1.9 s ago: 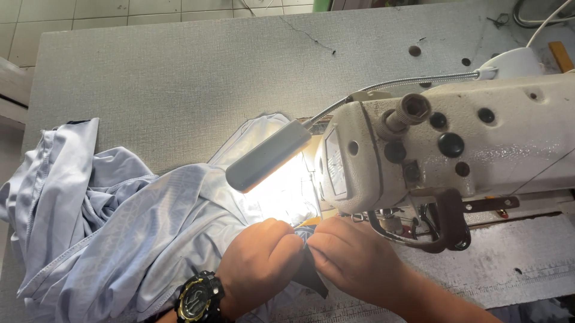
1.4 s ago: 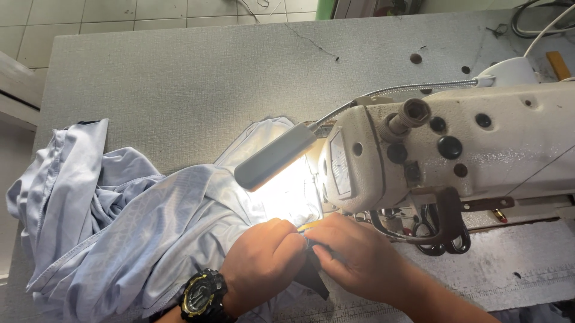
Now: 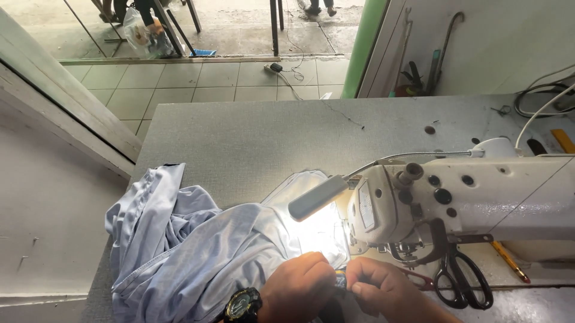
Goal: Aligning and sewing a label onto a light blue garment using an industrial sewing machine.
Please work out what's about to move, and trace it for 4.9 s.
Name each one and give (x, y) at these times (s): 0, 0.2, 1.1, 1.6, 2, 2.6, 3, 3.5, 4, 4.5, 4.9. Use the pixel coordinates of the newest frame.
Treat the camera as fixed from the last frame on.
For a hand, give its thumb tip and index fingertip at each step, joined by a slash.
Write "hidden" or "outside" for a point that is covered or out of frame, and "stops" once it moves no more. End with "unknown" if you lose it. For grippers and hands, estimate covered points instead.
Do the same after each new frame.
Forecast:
light blue garment: (229, 249) (228, 249) (223, 246) (219, 254) (217, 254) (224, 253) (223, 252) (221, 253) (226, 255) (222, 251) (220, 252)
dark fabric label: (340, 280) (339, 281) (342, 287) (343, 290) (337, 300) (337, 299) (338, 303) (341, 300) (340, 305) stops
left hand: (321, 276)/(315, 286) (331, 287)/(324, 283) (331, 303)/(322, 299) (324, 287)/(308, 294) (328, 294)/(318, 302) (325, 294)/(308, 299) (331, 302)/(316, 302) (327, 297)/(315, 300) (331, 303)/(316, 302) (337, 304)/(318, 302) (329, 299)/(313, 301)
right hand: (354, 288)/(353, 293) (354, 290)/(351, 294) (351, 306)/(354, 306) (367, 301)/(375, 300) (343, 303)/(345, 308) (353, 307)/(357, 314) (347, 308)/(350, 320) (356, 309)/(357, 317) (349, 306)/(350, 319) (355, 309)/(357, 318) (350, 313)/outside

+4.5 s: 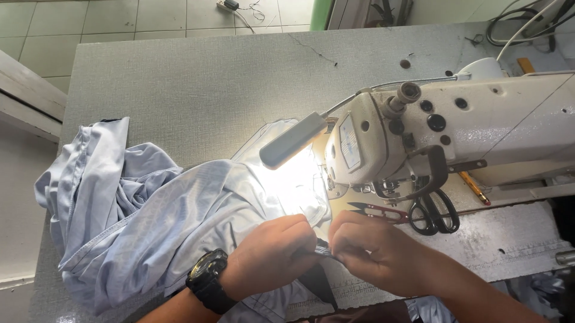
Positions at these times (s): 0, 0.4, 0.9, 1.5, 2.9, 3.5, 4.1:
dark fabric label: (323, 249) (319, 249) (322, 241) (322, 248) (315, 234) (308, 230) (309, 232)
left hand: (319, 250)/(299, 251) (310, 247)/(294, 251) (312, 245)/(294, 249) (309, 248)/(297, 251) (310, 227)/(304, 241) stops
right hand: (338, 253)/(340, 261) (333, 258)/(337, 268) (339, 240)/(321, 227) (343, 253)/(348, 262) (326, 223)/(323, 222) (318, 229)/(321, 227) (320, 223)/(324, 228)

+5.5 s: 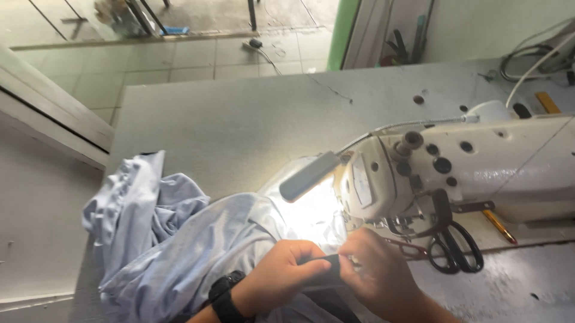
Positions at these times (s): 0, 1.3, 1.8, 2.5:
dark fabric label: (329, 270) (335, 262) (337, 255) (336, 255)
left hand: (328, 265)/(324, 274) (321, 259)/(324, 266) (315, 258)/(319, 264) (336, 256)/(334, 264)

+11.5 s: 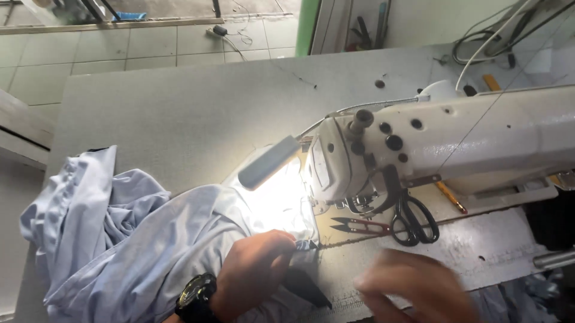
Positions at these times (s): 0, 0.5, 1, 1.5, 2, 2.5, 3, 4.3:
dark fabric label: (305, 245) (301, 254) (305, 257) (308, 260) (306, 267) (306, 249) (301, 257) (290, 254)
left hand: (286, 250)/(287, 255) (284, 253)/(279, 270) (283, 260)/(272, 269) (288, 262)/(284, 269) (294, 268)/(283, 270) (283, 259)/(279, 267) (298, 255)/(299, 258) (285, 244)/(283, 262)
right hand: (344, 277)/(353, 283) (311, 255)/(307, 256) (316, 246)/(324, 267) (326, 260)/(323, 261) (323, 270)/(322, 274) (345, 249)/(350, 254) (312, 248)/(310, 254) (304, 244)/(302, 238)

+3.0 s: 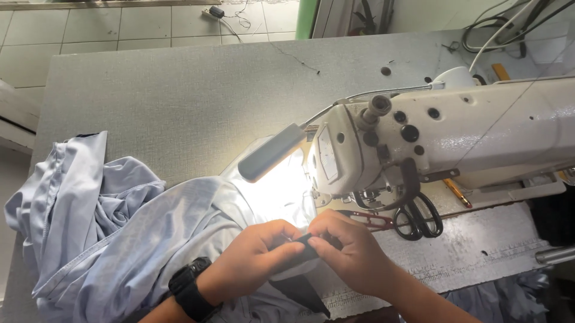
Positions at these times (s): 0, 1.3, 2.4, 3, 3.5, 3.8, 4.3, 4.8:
light blue garment: (166, 230) (165, 231) (166, 231) (173, 233) (175, 240) stops
dark fabric label: (303, 249) (291, 245) (295, 242) (297, 245) (292, 245) (288, 244) (290, 247) (296, 261)
left hand: (300, 246)/(300, 249) (286, 235)/(284, 254) (287, 235)/(278, 256) (294, 243)/(294, 250) (283, 239)/(288, 250) (280, 233)/(278, 249) (280, 235)/(277, 253) (287, 258)/(293, 261)
right hand: (314, 239)/(312, 245) (306, 236)/(304, 229) (298, 238)/(294, 220) (306, 240)/(299, 234) (317, 227)/(311, 226) (314, 232)/(311, 232) (321, 220)/(322, 234) (316, 258)/(307, 261)

